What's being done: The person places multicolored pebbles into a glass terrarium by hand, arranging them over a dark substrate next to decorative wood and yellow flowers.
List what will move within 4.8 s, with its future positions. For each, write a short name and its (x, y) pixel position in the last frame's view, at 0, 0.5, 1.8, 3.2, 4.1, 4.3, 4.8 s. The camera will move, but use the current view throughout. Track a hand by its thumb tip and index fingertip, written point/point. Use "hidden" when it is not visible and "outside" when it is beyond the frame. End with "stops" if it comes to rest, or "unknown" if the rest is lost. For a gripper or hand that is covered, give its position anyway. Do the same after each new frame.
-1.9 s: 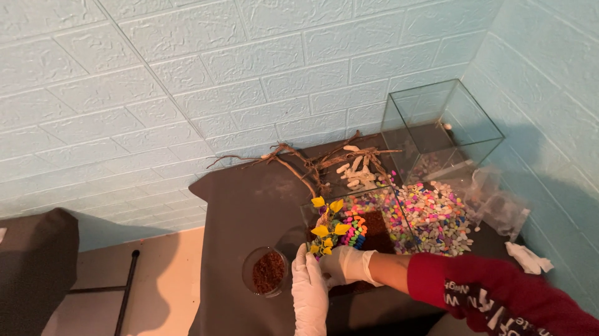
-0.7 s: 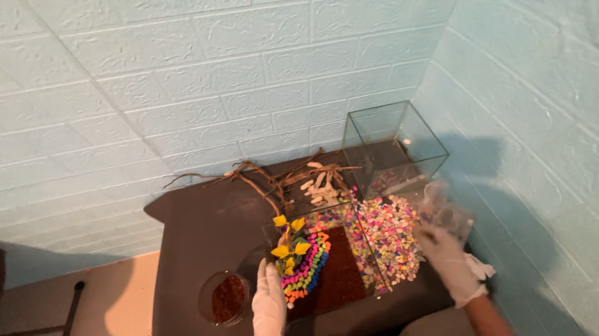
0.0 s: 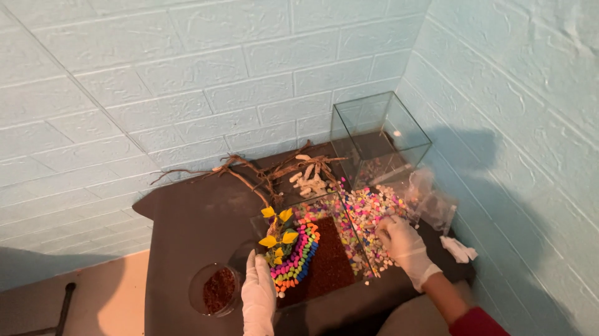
left hand: (255, 286)/(260, 268) (269, 287)/(270, 263) (274, 288)/(272, 265) (266, 283)/(267, 263) (265, 291)/(270, 266) (266, 290)/(272, 262) (270, 286)/(273, 262)
right hand: (380, 230)/(381, 236) (300, 291)/(300, 285) (288, 278)/(302, 265) (363, 211)/(368, 214) (285, 288)/(289, 283) (290, 283)/(289, 290) (288, 280)/(289, 291)

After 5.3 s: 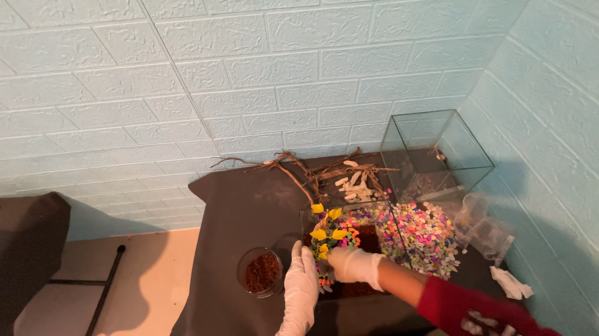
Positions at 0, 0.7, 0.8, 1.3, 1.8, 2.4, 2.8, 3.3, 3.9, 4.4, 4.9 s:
off-white pebble: hidden hidden hidden (419, 220) hidden hidden hidden (330, 281) stops
oval gray-white pebble: hidden hidden hidden hidden hidden hidden hidden hidden hidden (430, 230) (336, 259)
left hand: (307, 285)/(313, 263) (300, 280)/(301, 261) (299, 282)/(303, 264) (296, 284)/(305, 260) (300, 288)/(307, 264) (298, 286)/(307, 263) (303, 285)/(308, 261) (303, 287)/(308, 262) (292, 279)/(299, 259) (293, 274)/(299, 251) (294, 274)/(300, 252)
right hand: (332, 276)/(337, 273) (425, 237)/(416, 229) (418, 237)/(413, 234) (419, 231)/(415, 223) (335, 280)/(332, 272) (331, 285)/(334, 286) (328, 284)/(333, 288) (344, 249)/(345, 254) (427, 234)/(420, 226) (431, 233)/(428, 227) (343, 261)/(338, 260)

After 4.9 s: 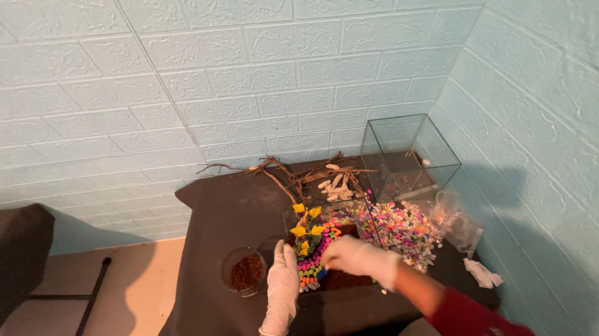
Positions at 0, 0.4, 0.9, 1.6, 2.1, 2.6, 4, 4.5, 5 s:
oval gray-white pebble: (323, 264) hidden hidden (325, 280) stops
gray-white pebble: hidden hidden hidden hidden hidden (399, 217) hidden (329, 275) (329, 275)
left hand: (283, 281)/(289, 259) (287, 280)/(296, 260) (291, 277)/(301, 256) (293, 270)/(300, 255) (286, 284)/(294, 261) (288, 276)/(292, 257) (293, 277)/(297, 257) (288, 284)/(296, 263) (290, 287)/(298, 264)
right hand: (330, 265)/(325, 265) (329, 283)/(327, 274) (325, 281)/(325, 279) (330, 254)/(328, 257) (414, 230)/(402, 217) (397, 221)/(397, 224) (334, 272)/(333, 275) (396, 211)/(392, 213) (403, 235)/(411, 234)

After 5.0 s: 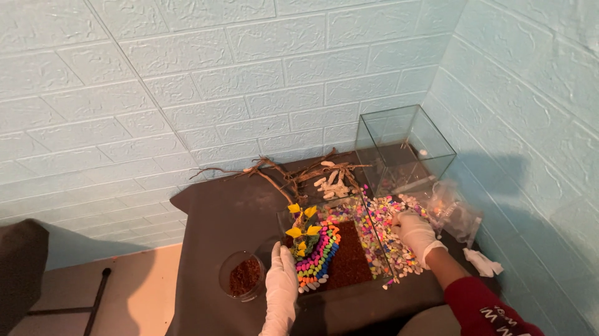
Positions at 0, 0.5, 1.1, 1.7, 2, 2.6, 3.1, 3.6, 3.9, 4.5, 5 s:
gray-white pebble: hidden (359, 216) (344, 238) (331, 257) (324, 267) stops
gray-white pebble: hidden hidden hidden hidden hidden hidden (397, 220) hidden hidden hidden (325, 261)
left hand: (284, 288)/(291, 264) (281, 290)/(290, 264) (285, 283)/(291, 260) (287, 282)/(293, 261) (285, 291)/(295, 264) (284, 285)/(291, 262) (285, 282)/(288, 260) (283, 282)/(289, 260) (284, 276)/(290, 256) (286, 279)/(294, 256) (286, 281)/(292, 258)
right hand: (395, 228)/(402, 227) (360, 224)/(358, 222) (329, 269)/(330, 269) (333, 270)/(332, 270) (329, 267)/(327, 261) (401, 221)/(395, 217) (396, 222)/(398, 225) (322, 255)/(323, 255) (330, 261)/(340, 261) (329, 264)/(338, 263) (327, 240)/(335, 245)

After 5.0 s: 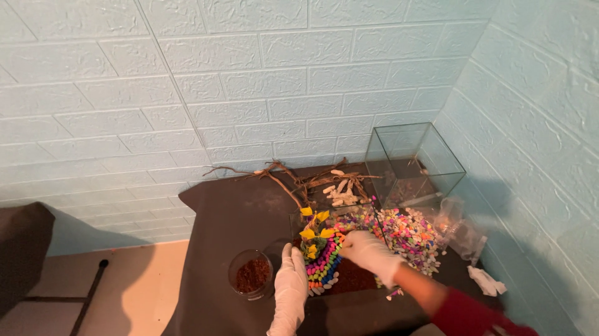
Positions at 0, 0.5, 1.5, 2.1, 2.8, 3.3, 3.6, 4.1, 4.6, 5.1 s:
small white pebble: hidden hidden hidden (355, 229) (348, 247) (343, 258) (340, 265) stops
right hand: (341, 250)/(350, 256) (416, 229)/(410, 231) (396, 229)/(396, 229) (356, 235)/(355, 236) (339, 264)/(350, 262) (341, 266)/(350, 264) (347, 243)/(345, 247) (410, 221)/(398, 212) (401, 219)/(410, 222) (344, 249)/(344, 254)

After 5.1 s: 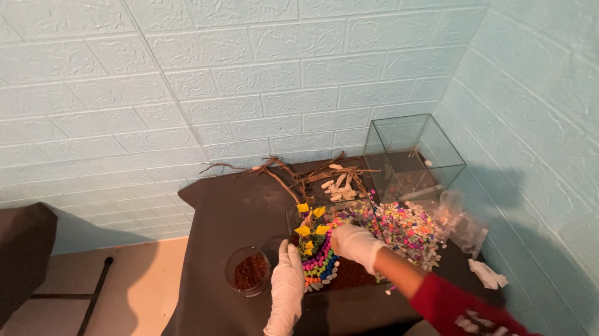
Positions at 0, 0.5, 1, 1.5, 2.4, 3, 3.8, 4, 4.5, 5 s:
small pale pebble: hidden hidden hidden hidden (400, 206) hidden hidden hidden hidden (351, 260)
right hand: (341, 249)/(341, 255) (354, 261)/(352, 262) (351, 261)/(349, 262) (350, 224)/(351, 230) (402, 212)/(398, 215) (358, 254)/(363, 252) (349, 249)/(353, 252) (350, 252)/(356, 253) (354, 259)/(359, 254) (351, 224)/(349, 228)

